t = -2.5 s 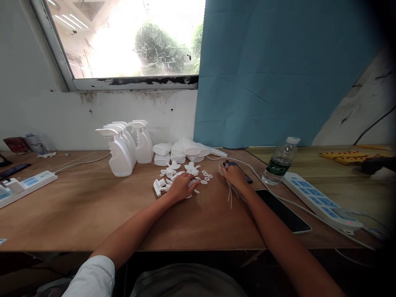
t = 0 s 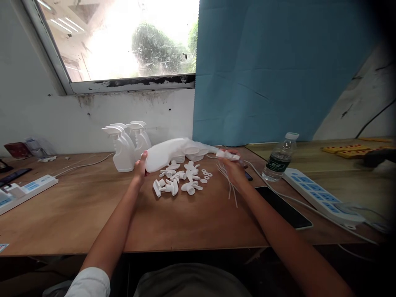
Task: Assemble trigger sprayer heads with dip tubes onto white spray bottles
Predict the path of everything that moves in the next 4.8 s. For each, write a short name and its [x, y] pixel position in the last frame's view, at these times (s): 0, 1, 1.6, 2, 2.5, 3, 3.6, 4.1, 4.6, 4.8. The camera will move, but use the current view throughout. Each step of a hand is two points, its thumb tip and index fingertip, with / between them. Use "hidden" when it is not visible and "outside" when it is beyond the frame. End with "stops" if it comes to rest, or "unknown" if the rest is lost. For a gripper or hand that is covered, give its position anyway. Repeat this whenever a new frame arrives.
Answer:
white spray bottle body: [160, 155] [186, 149] [186, 149] [187, 159] [191, 157] [194, 150] stops
white trigger sprayer head: [227, 156] [219, 164] [193, 171] [175, 164] hidden hidden hidden hidden [187, 166] [191, 168]
thin white dip tube: [204, 148] [201, 135] [174, 142] [158, 146] [202, 139] [206, 136] [206, 133] [206, 134] [206, 137] [218, 138]
white spray bottle body: [197, 146] [197, 146] [197, 146] [206, 154] [211, 153] [220, 148] [217, 145] [221, 145] [231, 150] [231, 150]
small pen-like pick tool: hidden [225, 171] [210, 175] [218, 166] [223, 165] [229, 155] [231, 148] [233, 144] [203, 174] [210, 172]
left hand: [147, 152]/[149, 162] [184, 162]/[181, 159] [192, 172]/[190, 162] [179, 164]/[179, 159] [187, 169]/[188, 160] [190, 160]/[191, 155] [195, 153]/[194, 150] [199, 143]/[197, 142] [188, 159]/[187, 161] [199, 173]/[193, 162]
right hand: [220, 158]/[227, 154] [210, 166]/[215, 162] [200, 175]/[199, 167] [214, 168]/[212, 162] [214, 169]/[220, 163] [221, 155]/[228, 153] [219, 145]/[226, 145] [228, 141]/[227, 143] [190, 176]/[192, 178] [198, 168]/[199, 171]

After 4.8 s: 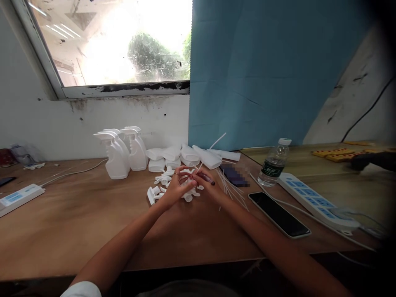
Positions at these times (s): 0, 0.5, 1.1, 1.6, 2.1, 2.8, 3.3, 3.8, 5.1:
white trigger sprayer head: [187, 177] [191, 183] [202, 202] [177, 187] [169, 181] [173, 181] [177, 191] [174, 188] [179, 189]
thin white dip tube: [214, 144] [230, 148] [232, 155] [217, 169] hidden hidden hidden hidden hidden
small pen-like pick tool: [207, 179] [212, 178] [240, 176] [221, 185] [199, 195] [207, 195] [207, 187] [199, 198] [205, 183]
left hand: [196, 181]/[190, 169] [196, 185]/[195, 179] [209, 202]/[206, 193] [176, 174]/[178, 177] [177, 176]/[174, 177] [181, 180]/[176, 181] [183, 184]/[180, 184] [177, 175]/[177, 181] [185, 182]/[182, 182]
right hand: [195, 175]/[196, 178] [199, 174]/[201, 179] [228, 178]/[237, 182] [210, 164]/[203, 172] [188, 192]/[187, 192] [189, 189]/[193, 194] [192, 188]/[196, 191] [187, 192]/[178, 190] [193, 176]/[193, 184]

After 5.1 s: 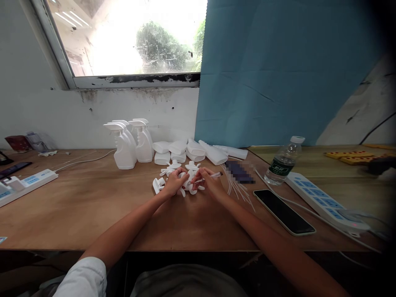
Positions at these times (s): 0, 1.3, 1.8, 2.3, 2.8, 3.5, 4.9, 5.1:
white trigger sprayer head: [184, 181] [178, 178] [179, 187] stops
white spray bottle body: [124, 154] [124, 154] [124, 154] [124, 151] [119, 148] [172, 164] [163, 148] [167, 145]
white trigger sprayer head: [114, 128] [114, 128] [114, 128] [114, 128] [99, 120] [213, 161] [251, 156] [245, 156]
thin white dip tube: hidden hidden hidden hidden hidden hidden [221, 135] [209, 138]
small pen-like pick tool: [210, 177] [218, 171] [210, 173] [210, 174] [210, 173] [220, 170] [233, 168] [233, 168]
left hand: [190, 175]/[187, 175] [186, 174]/[185, 171] [173, 167]/[173, 165] [133, 160]/[114, 155] [135, 158]/[110, 150] [167, 172]/[168, 155] [157, 145]/[167, 147] [162, 144]/[169, 146]
right hand: [199, 169]/[198, 177] [216, 162]/[217, 166] [203, 167]/[200, 174] [210, 164]/[207, 171] [209, 163]/[208, 170] [206, 166]/[208, 165] [240, 156]/[245, 156] [233, 157]/[236, 157]

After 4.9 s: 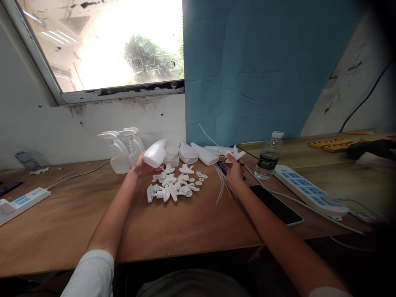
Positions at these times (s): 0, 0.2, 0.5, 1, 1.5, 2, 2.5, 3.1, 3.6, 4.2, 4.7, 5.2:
white spray bottle body: [155, 154] [159, 151] stops
white trigger sprayer head: [235, 155] [229, 156] [225, 159] [213, 163] [177, 175] [176, 182] [175, 182] [114, 211] [98, 215] [71, 221] [169, 185] [153, 182]
thin white dip tube: [209, 137] [197, 141] [203, 151] [198, 147] [185, 150] [207, 170] [198, 165] hidden hidden hidden hidden hidden
small pen-like pick tool: [223, 167] [223, 168] [223, 168] [222, 168] [195, 183] [195, 187] [197, 192] [225, 209] [232, 213] [231, 203] [234, 204] [196, 180]
left hand: [148, 152]/[158, 153] [154, 150]/[162, 152] [153, 148]/[158, 148] [178, 165]/[177, 163] [180, 177]/[180, 170] [182, 182]/[181, 175] [184, 183]/[182, 179] [124, 205]/[125, 201] unknown
right hand: [228, 155]/[233, 155] [221, 157]/[225, 156] [218, 159]/[221, 158] [206, 166]/[210, 160] [190, 182]/[183, 170] [189, 182]/[185, 183] [187, 188]/[192, 194] [211, 206]/[220, 212] [217, 210]/[218, 210] [220, 199]/[220, 197] [224, 199]/[220, 194] [182, 175]/[181, 181]

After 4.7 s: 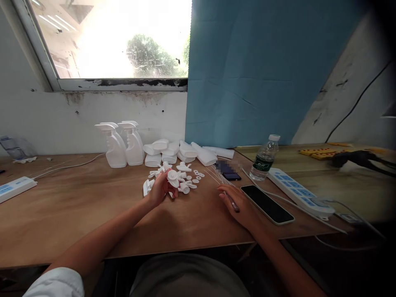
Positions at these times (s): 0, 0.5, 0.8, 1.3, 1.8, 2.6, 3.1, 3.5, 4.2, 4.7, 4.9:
white trigger sprayer head: [171, 177] [155, 174] [158, 176] [159, 182] [164, 188] [160, 182] [159, 176] [159, 180] hidden hidden hidden
white trigger sprayer head with dip tube: [105, 128] [105, 128] [105, 128] [105, 128] [105, 128] [105, 128] [105, 128] [105, 128] [107, 127] [111, 129] [124, 122]
small pen-like pick tool: [231, 201] [197, 174] [191, 183] [194, 180] [190, 181] [201, 175] [201, 173] stops
left hand: [170, 170]/[172, 174] [159, 170]/[157, 171] [162, 172]/[157, 173] [163, 177]/[159, 177] [165, 181]/[165, 183] [162, 173]/[162, 178] [165, 173]/[161, 173] [164, 177]/[162, 176] [122, 160]/[103, 159] [115, 162]/[107, 159] [110, 158]/[102, 155]
right hand: [223, 196]/[219, 192] [184, 169]/[182, 175] [179, 183]/[178, 182] [181, 178]/[184, 184] [180, 181]/[182, 186] [190, 170]/[184, 168] [191, 169]/[191, 170] [198, 172]/[195, 173] [197, 172]/[193, 173] [197, 171]/[193, 172] [198, 170]/[192, 166]

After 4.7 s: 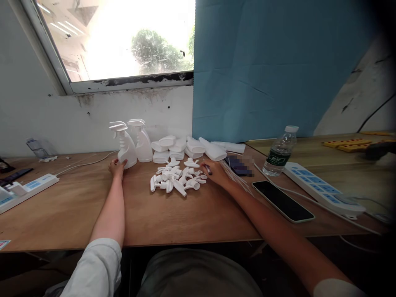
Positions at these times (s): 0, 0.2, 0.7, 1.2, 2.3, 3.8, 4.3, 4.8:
white spray bottle body: [127, 153] [122, 150] [174, 157] [180, 156] [195, 170] [185, 140] stops
white trigger sprayer head with dip tube: [119, 128] [130, 121] [214, 152] [219, 151] [223, 152] [247, 135] [227, 137] [190, 166]
small pen-like pick tool: [207, 168] [208, 167] [213, 158] hidden hidden [254, 152] [242, 146] [212, 163]
left hand: [124, 160]/[116, 157] [119, 156]/[112, 154] [169, 163]/[166, 155] [172, 165]/[180, 162] [184, 176]/[194, 173] [186, 140]/[186, 141] [194, 165]/[192, 162] [188, 166]/[187, 163]
right hand: [204, 167]/[200, 168] [205, 166]/[199, 162] [204, 157]/[207, 157] [216, 150]/[213, 155] [221, 151]/[220, 153] [239, 140]/[240, 141] [225, 141]/[233, 147] [200, 163]/[205, 167]

